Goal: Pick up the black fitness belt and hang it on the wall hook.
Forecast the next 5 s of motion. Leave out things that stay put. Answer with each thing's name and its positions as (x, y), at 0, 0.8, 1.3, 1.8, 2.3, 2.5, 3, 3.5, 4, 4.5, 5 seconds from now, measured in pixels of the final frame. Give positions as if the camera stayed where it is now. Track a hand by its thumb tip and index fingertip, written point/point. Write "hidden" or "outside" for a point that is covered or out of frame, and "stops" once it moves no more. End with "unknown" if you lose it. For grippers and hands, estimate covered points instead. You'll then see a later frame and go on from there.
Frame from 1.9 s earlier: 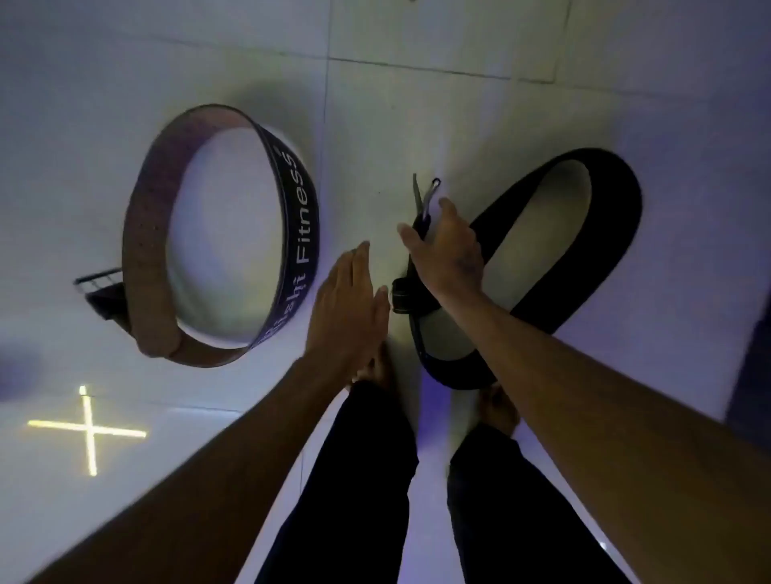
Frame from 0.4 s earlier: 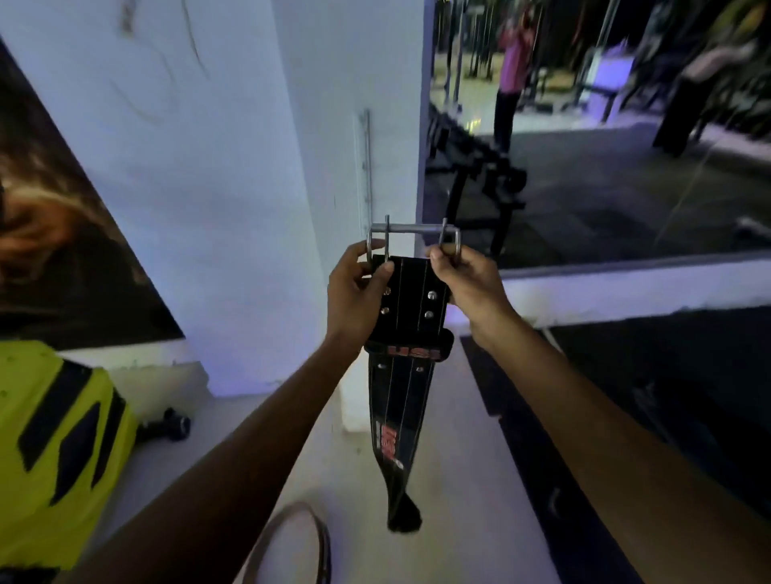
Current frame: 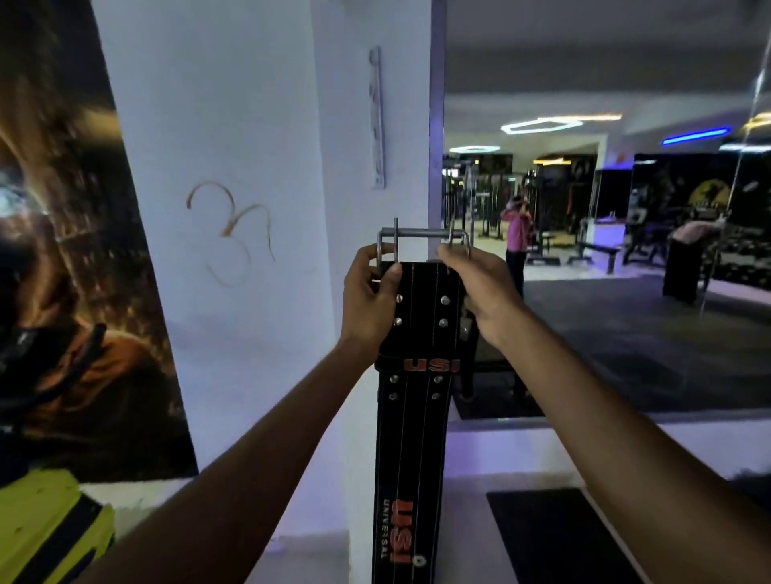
black USI fitness belt: (413, 427) (410, 330) (409, 356) (405, 349) (409, 339) (413, 324) (419, 339) (411, 359) (405, 366) (404, 358) (408, 350)
left hand: (392, 267)/(395, 254) (360, 119)/(360, 111) (372, 139)/(374, 129) (363, 139)/(364, 131) (380, 138)/(383, 140) (380, 144)/(392, 154) (405, 315)/(411, 297) (402, 390)/(403, 383) (400, 378)/(396, 393) (371, 203)/(362, 164) (383, 201)/(386, 186)
right hand: (434, 248)/(431, 254) (418, 308)/(421, 299) (425, 315)/(428, 310) (427, 360)/(426, 361) (427, 145)/(429, 143) (431, 126)/(434, 124) (437, 151)/(442, 146) (431, 172)/(435, 167) (426, 187)/(431, 179) (409, 198)/(418, 177) (422, 204)/(421, 199)

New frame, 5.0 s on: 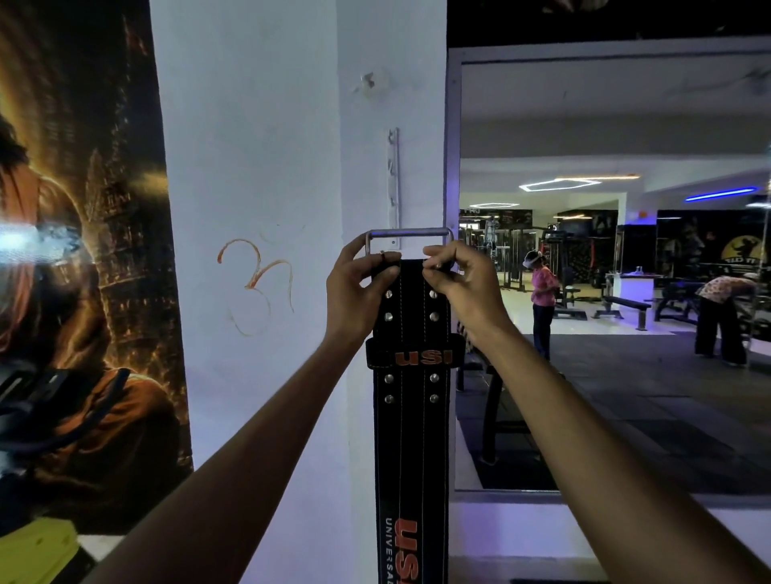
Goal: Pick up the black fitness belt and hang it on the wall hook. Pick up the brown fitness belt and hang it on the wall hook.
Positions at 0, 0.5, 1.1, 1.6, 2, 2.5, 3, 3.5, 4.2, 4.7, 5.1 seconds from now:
black USI fitness belt: (412, 421) (427, 408) (423, 360) (395, 324) (395, 311) (396, 313) (390, 312) (390, 315) (368, 364) stops
left hand: (391, 271)/(395, 257) (408, 263)/(395, 230) (400, 266)/(390, 245) (386, 252)/(373, 228) (385, 241)/(371, 221) (384, 244)/(374, 231) (382, 245)/(377, 244) (379, 268)/(380, 269) (367, 402)/(364, 389) outside outside
right hand: (428, 274)/(427, 270) (442, 264)/(448, 244) (430, 262)/(441, 241) (410, 248)/(422, 227) (403, 235)/(414, 218) (405, 243)/(414, 227) (405, 243)/(419, 229) (409, 272)/(411, 261) (408, 411)/(409, 391) outside outside

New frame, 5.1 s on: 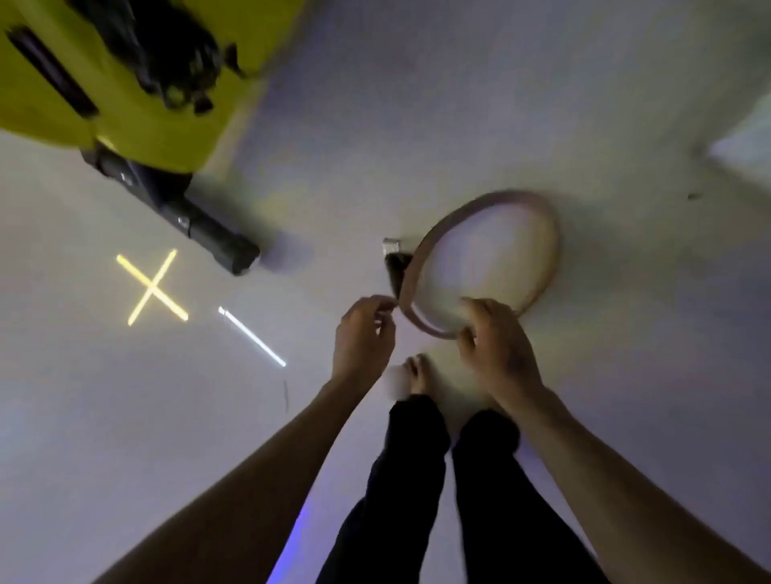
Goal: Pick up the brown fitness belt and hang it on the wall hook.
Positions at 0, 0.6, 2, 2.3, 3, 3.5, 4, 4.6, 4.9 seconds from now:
brown-lined Rishi Fitness belt: (482, 263) (499, 258) hidden hidden hidden hidden hidden hidden hidden
left hand: (383, 315)/(397, 304) (375, 312)/(381, 301) unknown
right hand: (468, 337)/(465, 306) (405, 311)/(411, 297) unknown

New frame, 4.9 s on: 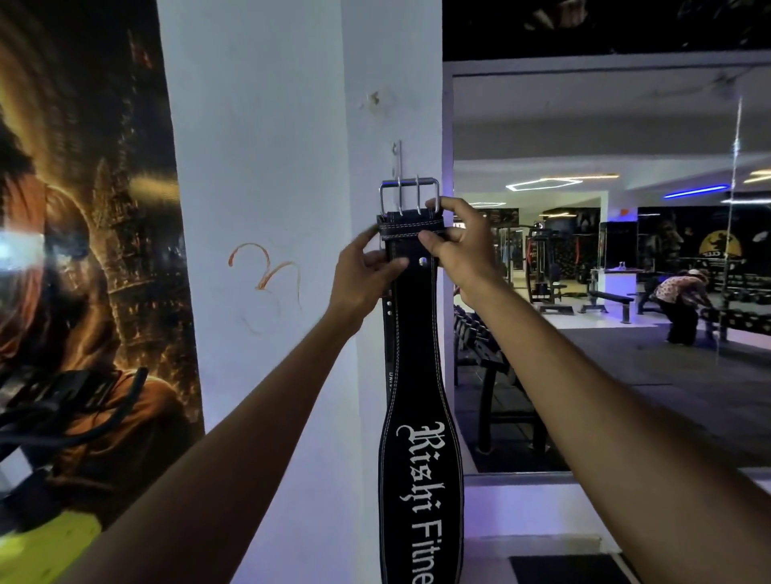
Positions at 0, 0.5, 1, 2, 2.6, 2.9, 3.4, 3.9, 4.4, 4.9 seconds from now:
brown-lined Rishi Fitness belt: (419, 397) (422, 426) (417, 434) (413, 432) (429, 418) (438, 386) (411, 323) (398, 282) (400, 270) (403, 271)
left hand: (404, 267)/(388, 232) (415, 436)/(406, 440) (420, 438)/(416, 441) (400, 273)/(399, 246) (417, 268)/(396, 243) (429, 252)/(411, 221) (402, 229)/(398, 222) (397, 195)/(379, 180) (396, 182)/(385, 177) (393, 184)/(389, 189)
right hand: (423, 239)/(427, 206) (429, 272)/(433, 242) (428, 284)/(434, 252) (423, 283)/(419, 252) (435, 262)/(434, 252) (446, 245)/(448, 234) (413, 222)/(416, 213) (403, 190)/(405, 185) (399, 180)/(404, 178) (399, 184)/(402, 183)

